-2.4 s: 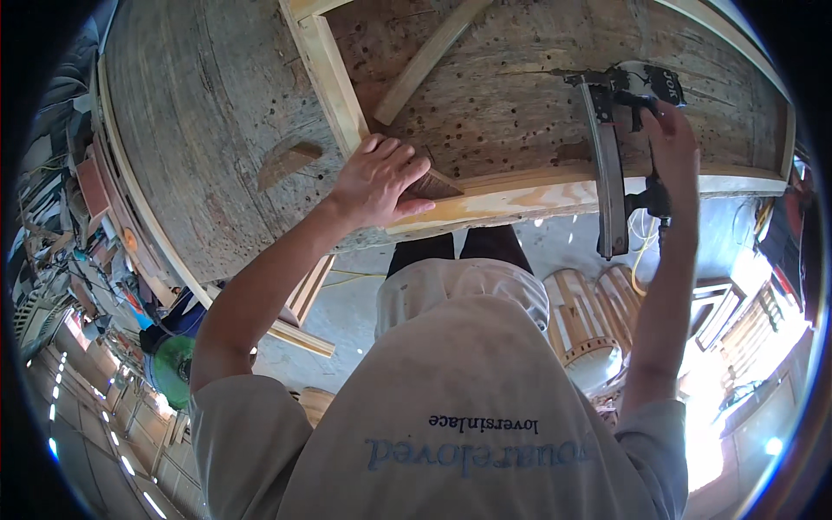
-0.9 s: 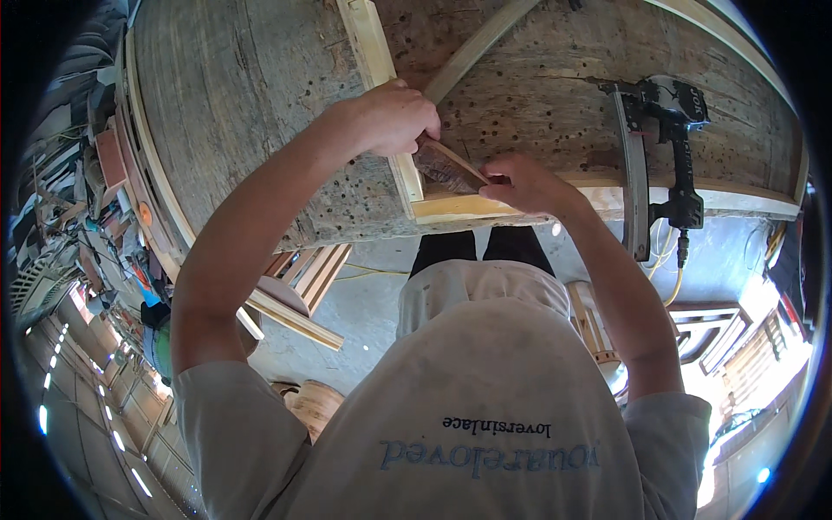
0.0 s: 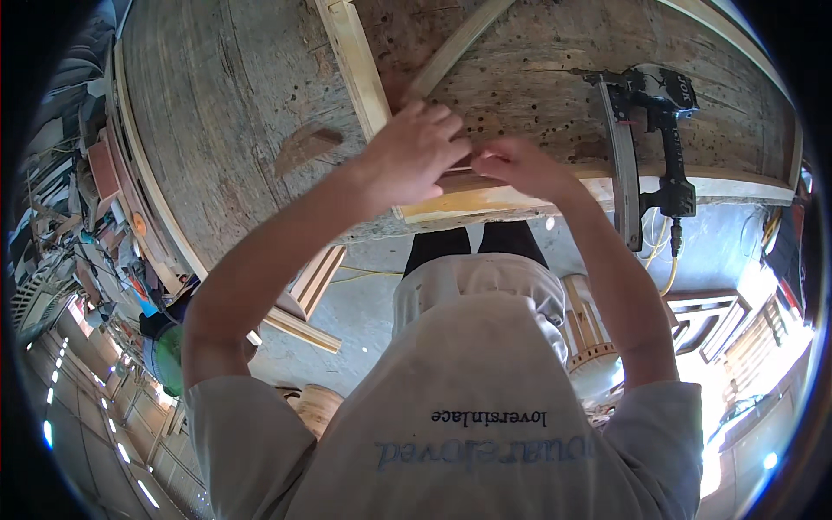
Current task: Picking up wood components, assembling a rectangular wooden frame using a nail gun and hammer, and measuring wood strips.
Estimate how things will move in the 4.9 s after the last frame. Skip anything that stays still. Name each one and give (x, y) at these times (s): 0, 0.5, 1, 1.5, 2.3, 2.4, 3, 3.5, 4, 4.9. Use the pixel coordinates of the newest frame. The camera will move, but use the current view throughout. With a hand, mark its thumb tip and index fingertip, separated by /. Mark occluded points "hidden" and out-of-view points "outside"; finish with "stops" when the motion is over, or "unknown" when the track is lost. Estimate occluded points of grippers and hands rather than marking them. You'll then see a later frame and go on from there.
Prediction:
black JOK pneumatic nail gun: (663, 130) (663, 130) (663, 130) (663, 130) (663, 130) (661, 124) (549, 103) (539, 108) (538, 98) (544, 121)
short angle-cut wooden corner brace: (459, 170) (428, 152) (434, 159) (438, 165) (459, 174) (461, 173) (461, 176) (462, 176) (460, 176) (421, 158)
left hand: (430, 161)/(449, 140) (404, 112)/(416, 99) (389, 128)/(396, 131) (409, 153)/(416, 133) (457, 190)/(445, 157) (458, 191)/(444, 158) (450, 166)/(444, 158) (450, 166)/(446, 156) (446, 166)/(445, 154) (404, 156)/(386, 146)
right hand: (475, 176)/(475, 173) (465, 177)/(462, 167) (479, 192)/(464, 168) (479, 194)/(464, 172) (658, 114)/(665, 126) (649, 118)/(656, 127) (575, 126)/(577, 81) (566, 129)/(569, 84) (564, 124)/(570, 84) (564, 131)/(542, 143)

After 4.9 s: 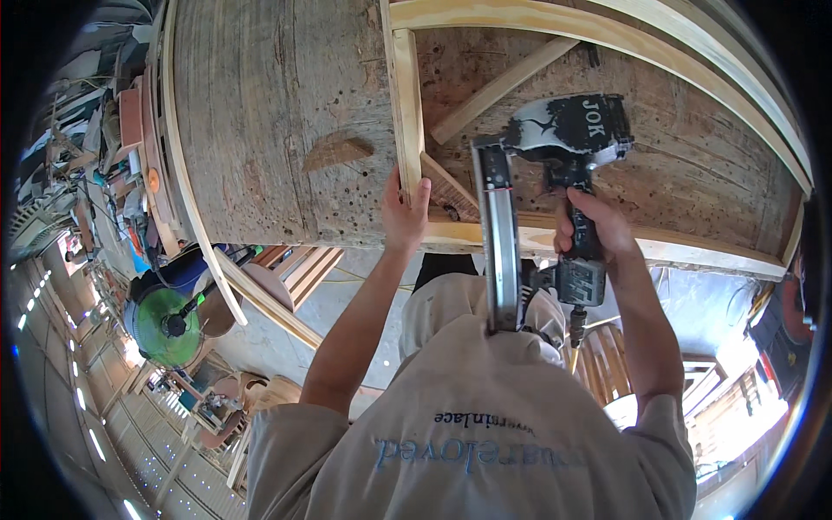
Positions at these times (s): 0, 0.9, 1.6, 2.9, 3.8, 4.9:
black JOK pneumatic nail gun: (559, 182) (542, 184) (533, 230) (404, 278) (433, 329) (622, 412)
left hand: (427, 180)/(412, 166) (396, 188)/(384, 172) (423, 185)/(411, 169) (322, 181)/(313, 169) (475, 280)/(489, 235) (652, 419)/(662, 405)
right hand: (574, 189)/(553, 195) (549, 188)/(517, 194) (576, 238)/(569, 231) (490, 288)/(500, 288) (561, 294)/(542, 276) (622, 405)/(617, 403)

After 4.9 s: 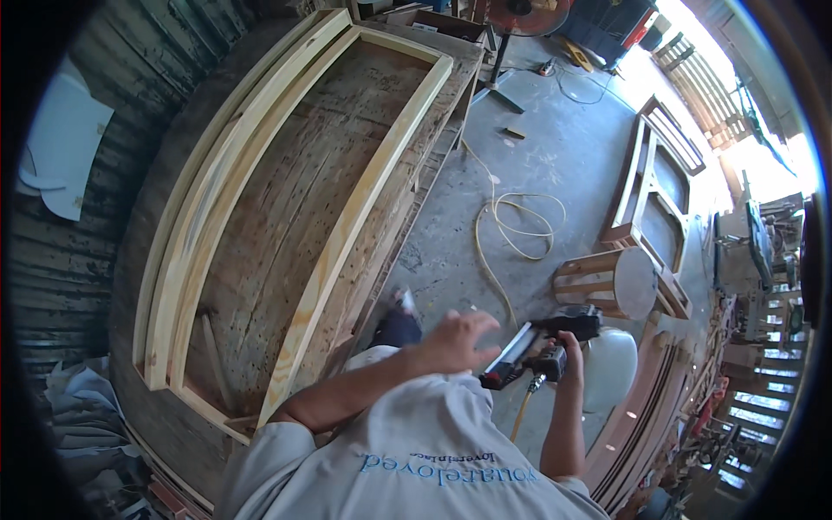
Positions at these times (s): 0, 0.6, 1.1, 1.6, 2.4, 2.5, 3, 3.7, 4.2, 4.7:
black JOK pneumatic nail gun: (550, 347) (565, 309) (570, 226) (583, 169) (569, 134) (569, 134) (563, 163) (559, 152) (582, 172) (585, 178)
gray strips of nails: hidden hidden hidden hidden hidden hidden hidden (435, 39) (462, 19) (418, 130)
small red and white nail box: hidden (431, 29) (431, 29) (431, 29) (426, 44) (424, 47) (413, 56) (432, 40) (446, 7) hidden
left hand: (495, 348)/(494, 324) (447, 62)/(442, 64) (454, 11)/(449, 12) (422, 14)/(418, 16) (413, 46)/(409, 49) (412, 49)/(408, 51) (407, 54)/(404, 57) (440, 42)/(433, 41) (468, 17)/(470, 20) (420, 125)/(414, 127)
right hand: (564, 332)/(558, 340) (553, 328)/(554, 332) (562, 237)/(561, 245) (580, 173)/(579, 180) (567, 136)/(570, 140) (567, 136)/(570, 139) (560, 167)/(560, 172) (559, 154)/(560, 159) (583, 180)/(583, 188) (590, 190)/(593, 196)

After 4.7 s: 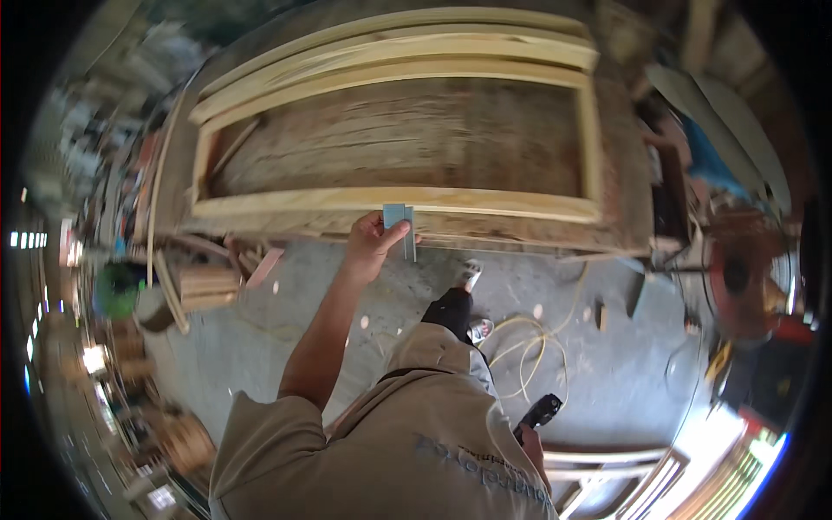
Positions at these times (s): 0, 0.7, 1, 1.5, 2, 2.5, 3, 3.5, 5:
black JOK pneumatic nail gun: (539, 413) (414, 311) (243, 246) (197, 203) (196, 203) (196, 203) (197, 200) (207, 201) (185, 199)
gray strips of nails: (399, 225) (214, 321) (198, 312) (192, 237) (207, 217) (214, 231) (208, 219) (210, 212) hidden
left hand: (405, 225)/(406, 219) (205, 315)/(213, 306) (193, 305)/(199, 304) (193, 234)/(196, 235) (206, 216)/(209, 218) (212, 229)/(217, 226) (207, 220)/(208, 223) (213, 212)/(209, 210) (176, 238)/(193, 243)
right hand: (524, 422)/(520, 426) (410, 317)/(416, 321) (244, 256)/(250, 260) (197, 209)/(199, 210) (195, 213)/(198, 213) (194, 214)/(197, 212) (195, 209)/(198, 209) (196, 208)/(200, 207) (168, 200)/(174, 205)

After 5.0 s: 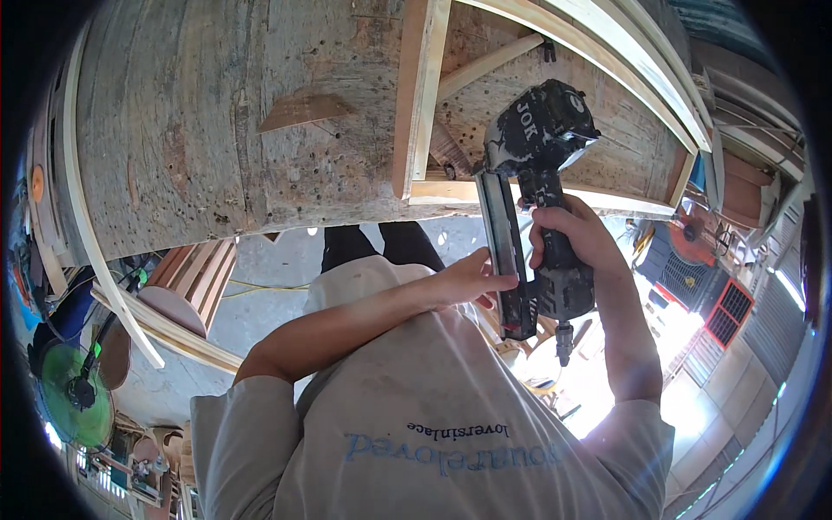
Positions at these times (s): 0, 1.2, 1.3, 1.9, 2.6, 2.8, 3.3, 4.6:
black JOK pneumatic nail gun: (539, 192) (518, 209) (515, 209) (512, 218) (545, 215) (583, 197) (555, 154) (560, 159)
short angle-cut wooden corner brace: (306, 112) (306, 112) (306, 112) (306, 112) (306, 112) (311, 109) (308, 121) (455, 39)
left hand: (518, 280)/(507, 263) (444, 214)/(454, 228) (439, 212)/(448, 227) (421, 215)/(432, 228) (404, 179)/(400, 192) (309, 127)/(295, 103) (327, 127)/(300, 122) (435, 56)/(406, 34)
right hand: (538, 210)/(531, 215) (563, 192)/(534, 189) (560, 192)/(532, 189) (553, 204)/(518, 187) (588, 203)/(568, 210) (609, 188)/(592, 195) (560, 175)/(573, 155) (470, 35)/(457, 41)

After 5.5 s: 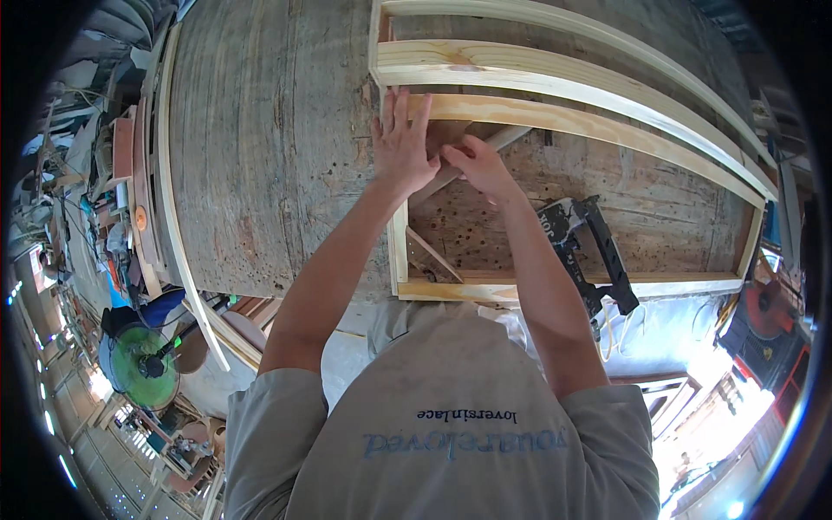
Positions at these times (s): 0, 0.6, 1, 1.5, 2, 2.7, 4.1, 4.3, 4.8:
black JOK pneumatic nail gun: (578, 247) (570, 239) (576, 231) (523, 190) (520, 196) (529, 225) (484, 234) stops
short angle-cut wooden corner brace: (447, 136) (442, 135) (445, 134) (448, 134) (439, 139) (427, 147) stops
right hand: (448, 153)/(455, 155) (558, 267)/(580, 232) (566, 264)/(578, 215) (550, 215)/(534, 179) (548, 214)/(530, 181) (553, 256)/(543, 217) (491, 245)/(470, 234) stops

